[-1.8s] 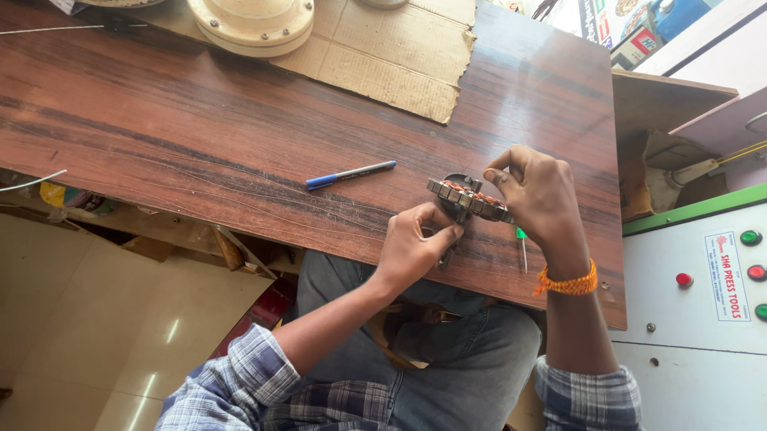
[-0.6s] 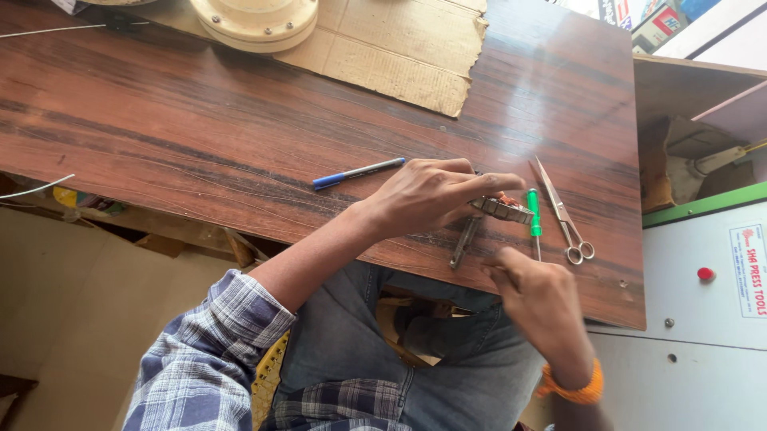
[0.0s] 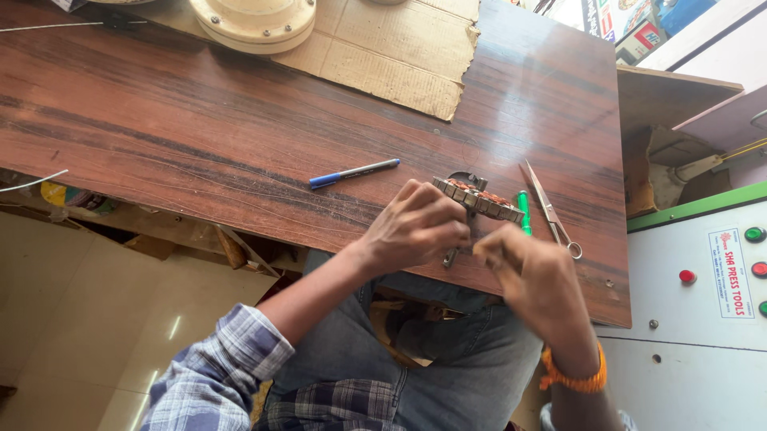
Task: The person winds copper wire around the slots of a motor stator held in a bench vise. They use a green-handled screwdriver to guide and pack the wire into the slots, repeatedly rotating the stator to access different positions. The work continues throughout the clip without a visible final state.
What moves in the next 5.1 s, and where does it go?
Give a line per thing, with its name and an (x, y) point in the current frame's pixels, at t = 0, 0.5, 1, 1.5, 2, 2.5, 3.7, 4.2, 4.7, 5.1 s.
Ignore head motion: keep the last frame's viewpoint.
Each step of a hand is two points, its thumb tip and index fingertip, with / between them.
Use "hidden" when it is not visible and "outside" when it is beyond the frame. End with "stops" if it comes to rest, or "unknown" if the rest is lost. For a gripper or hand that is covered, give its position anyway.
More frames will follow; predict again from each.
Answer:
motor stator with copper wire windings: (477, 201) (474, 198) (492, 207) (489, 207) (490, 206) (473, 198) (486, 208) (469, 198) (483, 202) (491, 208)
left hand: (464, 244)/(465, 234) (469, 218)/(466, 220) (478, 216)/(521, 167) (472, 215)/(515, 189) (469, 238)/(469, 225) (468, 217)/(462, 218) (458, 232)/(477, 228) (464, 222)/(456, 222) (481, 222)/(497, 207) (474, 217)/(516, 169)
right hand: (488, 253)/(486, 248) (501, 177)/(503, 177) (540, 200)/(538, 206) (480, 237)/(475, 230) (492, 276)/(488, 266) (492, 176)/(495, 174) (469, 267)/(467, 261) (495, 183)/(499, 183) (520, 191)/(522, 193) (541, 217)/(537, 217)

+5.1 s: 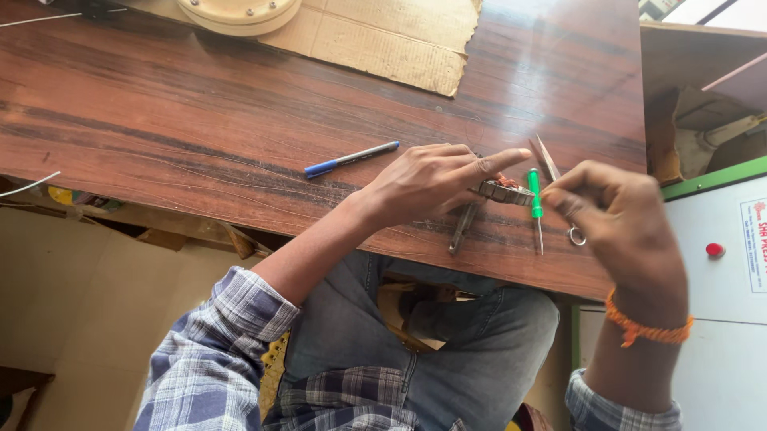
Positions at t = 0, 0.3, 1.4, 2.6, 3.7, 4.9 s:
motor stator with copper wire windings: (497, 190) (497, 192) (485, 182) stops
left hand: (480, 200)/(523, 148) (479, 204)/(521, 160) (381, 52)/(415, 67) outside outside (424, 51)/outside
right hand: (552, 199)/(548, 198) (480, 238)/(481, 233) (478, 254)/(482, 239) (471, 241)/(472, 232) (477, 241)/(479, 233) (491, 233)/(490, 226)

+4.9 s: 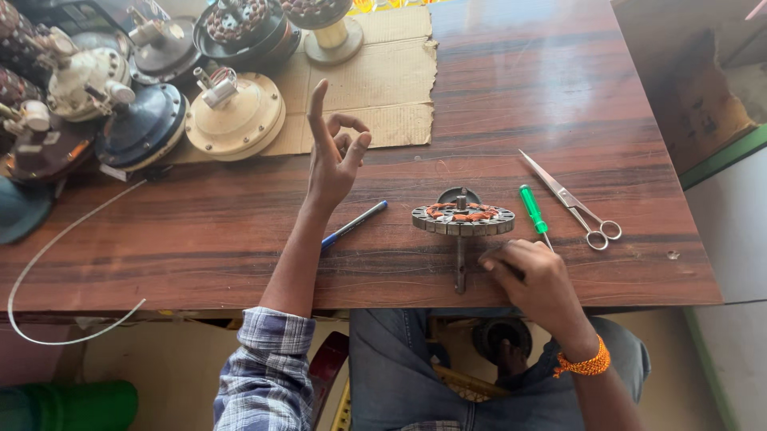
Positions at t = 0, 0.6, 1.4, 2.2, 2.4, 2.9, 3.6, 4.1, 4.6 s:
motor stator with copper wire windings: (463, 217) (463, 217) (463, 218) (464, 218) (465, 218) (474, 224) (469, 221) (479, 221) (450, 221)
left hand: (372, 126)/(321, 67) (428, 244)/(450, 238) (454, 265)/(465, 258) (458, 239)/(458, 238) (463, 235)/(463, 234) (462, 236)/(470, 180) (458, 242)/(476, 208) (451, 249)/(472, 245) (453, 244)/(451, 245)
right hand: (490, 262)/(489, 256) (459, 247)/(489, 241) (503, 269)/(490, 271) (469, 187)/(473, 183) (490, 180)/(496, 175) (537, 186)/(536, 187) (480, 266)/(474, 262) (487, 285)/(481, 276) (459, 210)/(465, 205)

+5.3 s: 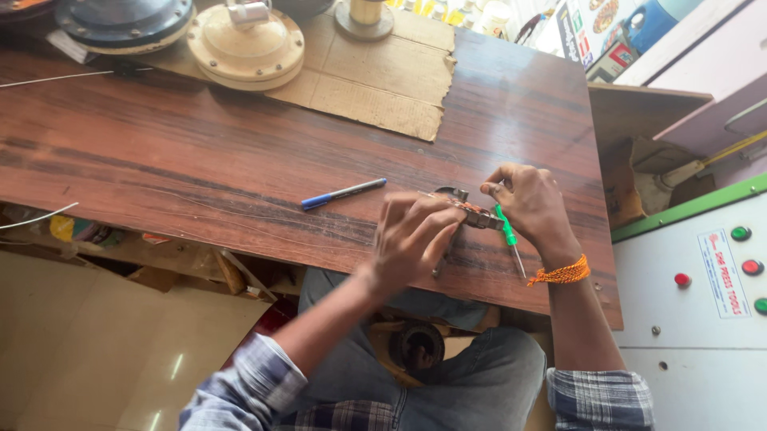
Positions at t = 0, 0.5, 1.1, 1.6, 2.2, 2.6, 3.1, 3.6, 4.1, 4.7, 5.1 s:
motor stator with copper wire windings: (470, 213) (467, 214) (467, 213) (466, 213) (449, 210) (459, 211) (470, 216) (468, 214) (476, 217) (465, 211) (452, 208)
left hand: (460, 227)/(455, 203) (457, 227)/(493, 176) (450, 231)/(481, 205) (456, 232)/(495, 223) (449, 237)/(446, 237) (450, 227)/(447, 224) (456, 230)/(493, 173) (454, 226)/(482, 202) (443, 227)/(496, 197) (441, 248)/(446, 243) (450, 236)/(446, 235)
right hand: (489, 181)/(491, 182) (490, 227)/(491, 224) (464, 253)/(467, 245) (457, 268)/(456, 261) (480, 210)/(481, 207) (487, 186)/(489, 184) (525, 204)/(520, 205) (459, 255)/(459, 248) (458, 268)/(456, 258) (490, 276)/(489, 269) (478, 198)/(480, 199)

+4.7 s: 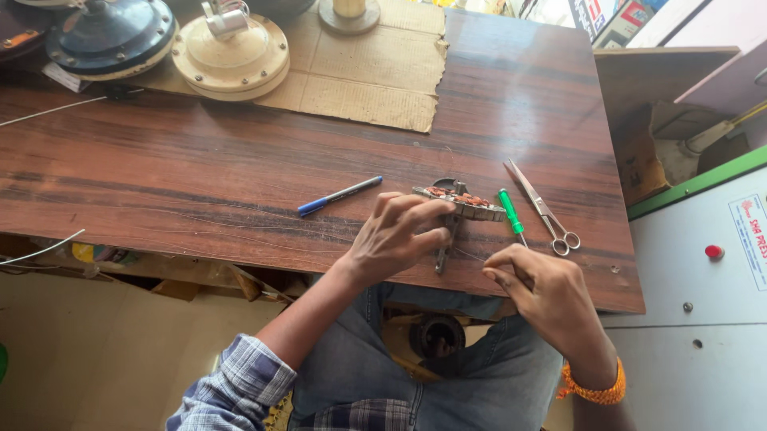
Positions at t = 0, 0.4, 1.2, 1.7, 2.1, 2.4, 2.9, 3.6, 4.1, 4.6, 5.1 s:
left hand: (442, 244)/(446, 238) (450, 231)/(445, 230) (457, 219)/(454, 225) (459, 222)/(486, 167) (453, 225)/(486, 181) (455, 224)/(491, 179) (447, 244)/(458, 239) (452, 234)/(452, 238) (452, 218)/(453, 223) (463, 222)/(493, 174) (458, 224)/(477, 190)
right hand: (493, 270)/(492, 262) (474, 191)/(476, 191) (485, 173)/(489, 170) (533, 175)/(530, 173) (480, 251)/(476, 244) (469, 262)/(468, 258) (475, 297)/(472, 288) (467, 181)/(467, 179) (478, 176)/(482, 173) (534, 176)/(536, 177) (497, 260)/(495, 255)

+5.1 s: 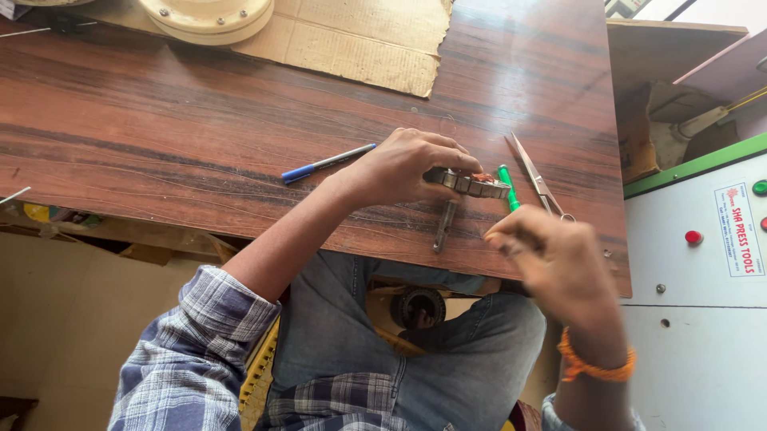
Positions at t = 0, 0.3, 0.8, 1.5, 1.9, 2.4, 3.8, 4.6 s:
left hand: (457, 200)/(479, 165) (460, 201)/(492, 160) (444, 238)/(454, 226) (448, 210)/(445, 210) (450, 199)/(443, 187) (458, 199)/(494, 137) (439, 152)/(449, 127) (229, 16)/(280, 49)
right hand: (497, 241)/(494, 236) (469, 249)/(473, 244) (490, 276)/(486, 269) (474, 149)/(477, 147) (505, 158)/(508, 153) (559, 198)/(554, 197) (455, 248)/(469, 257) (512, 235)/(495, 244)

